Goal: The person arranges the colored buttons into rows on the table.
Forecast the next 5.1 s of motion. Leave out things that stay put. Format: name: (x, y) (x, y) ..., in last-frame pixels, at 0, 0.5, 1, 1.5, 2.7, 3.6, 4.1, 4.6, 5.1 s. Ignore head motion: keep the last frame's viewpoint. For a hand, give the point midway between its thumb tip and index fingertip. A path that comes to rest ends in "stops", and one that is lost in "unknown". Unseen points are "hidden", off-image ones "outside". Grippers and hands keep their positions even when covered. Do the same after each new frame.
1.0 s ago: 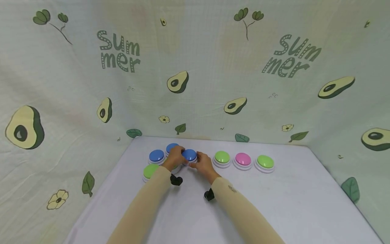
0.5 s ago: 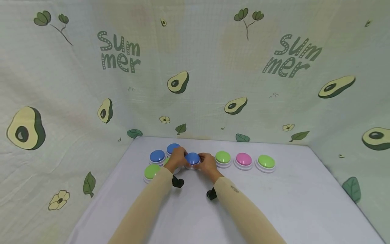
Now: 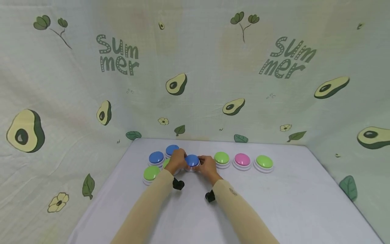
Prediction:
blue button with white base: (192, 161) (193, 164) (198, 169) (212, 172) (256, 178) (282, 179) (290, 174) (291, 170) (289, 166)
left hand: (188, 164) (189, 167) (195, 172) (208, 174) (252, 183) (274, 187) (284, 184) (288, 181) (288, 177)
right hand: (196, 165) (198, 168) (203, 173) (216, 175) (263, 182) (290, 183) (299, 179) (299, 174) (299, 171)

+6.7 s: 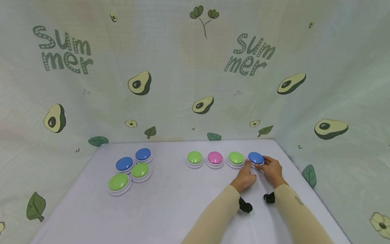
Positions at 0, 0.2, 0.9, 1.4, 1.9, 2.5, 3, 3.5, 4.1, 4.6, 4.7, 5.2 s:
green button with white base: (140, 171) (140, 171) (140, 171) (140, 171) (140, 171) (140, 171) (142, 170) (145, 172) (154, 178) stops
left hand: (256, 170) (255, 171) (255, 172) (258, 182) (239, 192) (181, 176) (139, 169) (141, 175) (149, 183) stops
right hand: (264, 163) (264, 164) (265, 164) (267, 169) (254, 176) (193, 178) (161, 179) (156, 177) (155, 181) stops

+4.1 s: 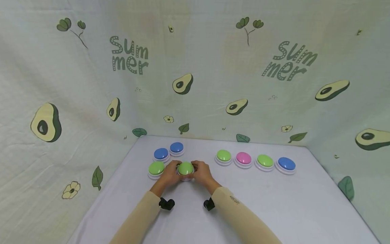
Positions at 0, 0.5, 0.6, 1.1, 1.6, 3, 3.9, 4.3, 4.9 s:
green button with white base: (186, 169) (186, 170) (186, 170) (186, 169) (186, 169) (213, 173) (227, 174) stops
left hand: (184, 172) (183, 172) (183, 172) (182, 174) (181, 175) (209, 177) (223, 178) stops
right hand: (189, 171) (190, 172) (190, 172) (191, 172) (191, 173) (218, 176) (233, 179) stops

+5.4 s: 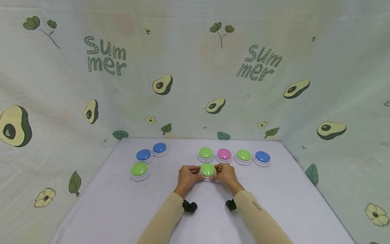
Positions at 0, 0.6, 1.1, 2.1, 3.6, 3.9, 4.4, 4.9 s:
green button with white base: (140, 170) (140, 170) (140, 170) (138, 169) (139, 169) (140, 170) (149, 171) (170, 165)
left hand: (204, 174) (198, 176) (171, 173) (130, 173) (134, 173) (135, 175) (143, 175) (165, 169)
right hand: (214, 174) (213, 173) (199, 162) (142, 173) (142, 171) (143, 173) (152, 173) (173, 167)

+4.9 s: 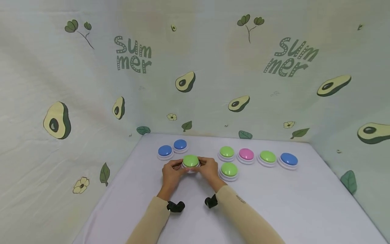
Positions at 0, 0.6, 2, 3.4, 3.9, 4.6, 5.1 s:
green button with white base: (191, 162) (223, 160) (254, 171) (254, 171) (253, 172) stops
left hand: (186, 166) (219, 164) (250, 181) (252, 184) (252, 185) (246, 191) (195, 167)
right hand: (194, 164) (228, 163) (259, 175) (260, 176) (259, 176) (258, 170) (219, 162)

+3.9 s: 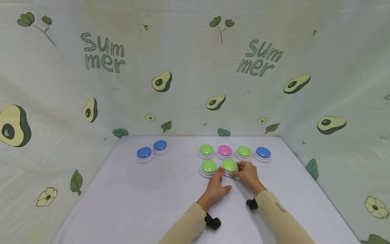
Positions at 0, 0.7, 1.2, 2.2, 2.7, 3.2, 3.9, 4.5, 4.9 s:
blue button with white base: (144, 154) (144, 154) (144, 154) (142, 153) (149, 159) (155, 162) (156, 162) (159, 162) (166, 159)
left hand: (229, 179) (224, 186) (174, 166) (141, 153) (147, 160) (151, 165) (151, 165) (153, 166) (161, 163)
right hand: (236, 171) (234, 165) (198, 160) (160, 168) (157, 167) (159, 163) (160, 163) (162, 163) (170, 160)

